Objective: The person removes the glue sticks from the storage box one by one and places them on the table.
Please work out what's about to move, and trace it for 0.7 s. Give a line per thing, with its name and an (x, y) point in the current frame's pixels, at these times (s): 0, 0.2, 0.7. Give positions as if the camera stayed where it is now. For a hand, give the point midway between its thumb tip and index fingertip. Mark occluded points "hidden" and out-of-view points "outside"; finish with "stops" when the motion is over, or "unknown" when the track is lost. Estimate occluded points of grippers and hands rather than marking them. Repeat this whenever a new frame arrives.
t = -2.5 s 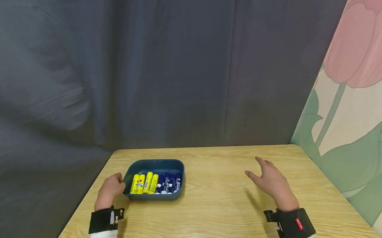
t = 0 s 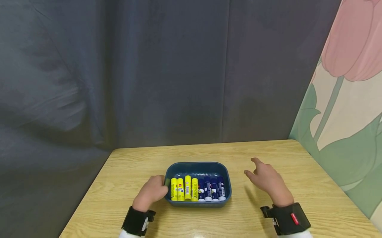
right hand: (253, 166) (246, 169) (231, 172)

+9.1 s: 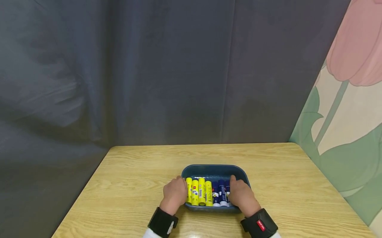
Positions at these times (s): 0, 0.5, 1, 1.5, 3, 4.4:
dark blue glue stick: hidden hidden hidden hidden (236, 186) (254, 183)
right hand: (236, 187) (236, 185) (237, 184) (237, 183) (236, 179) (255, 176)

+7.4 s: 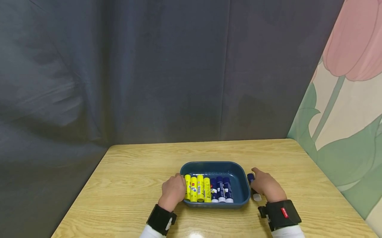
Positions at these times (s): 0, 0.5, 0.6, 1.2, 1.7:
right hand: (258, 178) (259, 176) (259, 176) (256, 169) (241, 167)

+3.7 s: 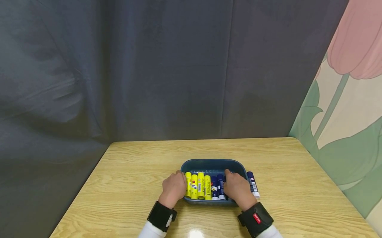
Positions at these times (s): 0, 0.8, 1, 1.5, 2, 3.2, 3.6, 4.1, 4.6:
dark blue glue stick: hidden hidden hidden hidden hidden (228, 187) (231, 185) (234, 182) (240, 177)
right hand: (229, 178) (228, 177) (228, 177) (228, 179) (229, 179) (230, 178) (231, 176) (235, 172) (241, 165)

